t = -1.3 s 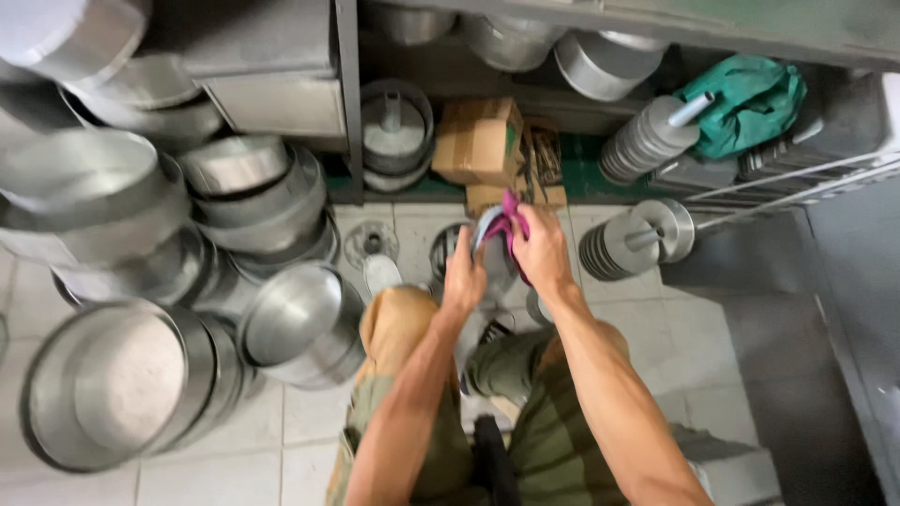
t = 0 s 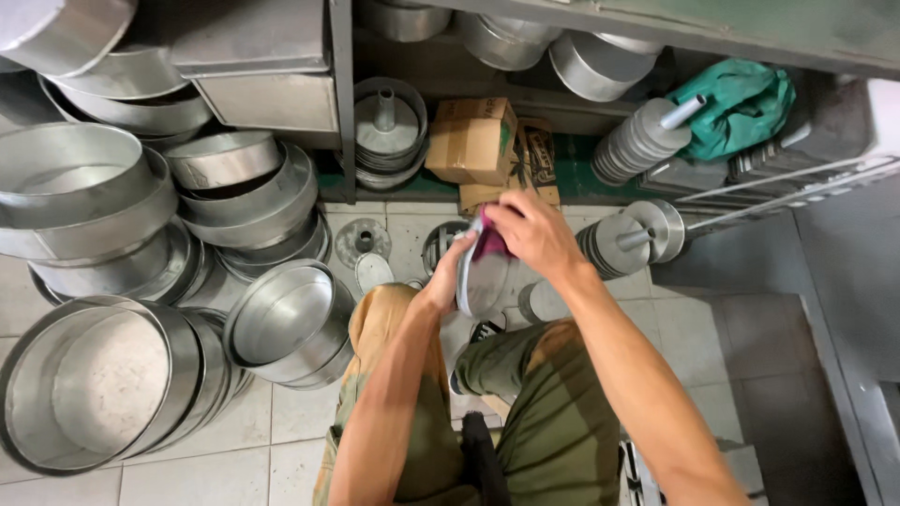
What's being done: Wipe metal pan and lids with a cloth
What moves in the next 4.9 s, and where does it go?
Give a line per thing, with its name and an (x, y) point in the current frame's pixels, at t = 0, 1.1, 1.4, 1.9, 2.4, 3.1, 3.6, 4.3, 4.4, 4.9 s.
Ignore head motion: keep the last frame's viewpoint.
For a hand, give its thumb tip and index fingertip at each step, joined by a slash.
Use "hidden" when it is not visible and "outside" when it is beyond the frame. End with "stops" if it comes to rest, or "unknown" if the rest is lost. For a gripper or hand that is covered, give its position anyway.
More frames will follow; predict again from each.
magenta cloth: (491, 236) (463, 230) (471, 246) (506, 201) (473, 269) (476, 214) (518, 287) (475, 229) (473, 233) (479, 287)
small oval metal pan: (481, 270) (452, 252) (453, 233) (480, 257) (441, 231) (455, 252) (464, 240) (462, 248) (462, 247) (448, 244)
left hand: (476, 239)/(496, 250) (432, 218)/(471, 215) (423, 214)/(462, 217) (461, 222)/(490, 228) (421, 202)/(429, 211) (436, 228)/(467, 222) (459, 216)/(460, 220) (486, 248)/(474, 218) (482, 245)/(474, 216) (433, 225)/(419, 203)
right hand: (491, 226)/(487, 222) (466, 256)/(442, 247) (486, 281)/(467, 291) (504, 230)/(498, 230) (490, 284)/(472, 286) (472, 251)/(456, 231) (511, 272)/(494, 278) (483, 229)/(479, 229) (485, 236)/(474, 223) (481, 254)/(469, 255)

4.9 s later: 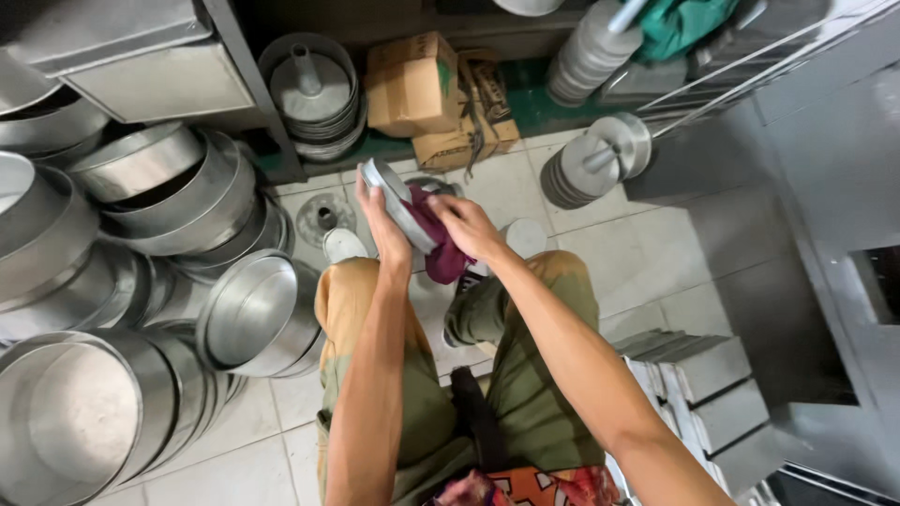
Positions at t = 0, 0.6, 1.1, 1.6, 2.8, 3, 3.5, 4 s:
magenta cloth: (440, 242) (439, 277) (375, 286) (377, 268) (523, 148) (514, 145) (526, 132) (441, 198)
small oval metal pan: (398, 204) (362, 239) (344, 256) (330, 251) stops
small oval metal pan: hidden hidden (388, 191) (388, 191) (413, 210) (412, 210) (425, 187) (426, 233)
left hand: (375, 186)/(357, 165) (416, 209)/(367, 176) (432, 218)/(410, 185) (431, 237)/(422, 227) (414, 204)/(413, 197) (415, 204)/(413, 199) (404, 192)/(399, 199) (421, 238)/(421, 234)
right hand: (434, 207)/(423, 210) (417, 252)/(413, 244) (448, 340)/(442, 326) (374, 260)/(384, 251) (530, 133)/(543, 135) (522, 129)/(537, 130) (565, 120)/(565, 117) (446, 275)/(428, 230)

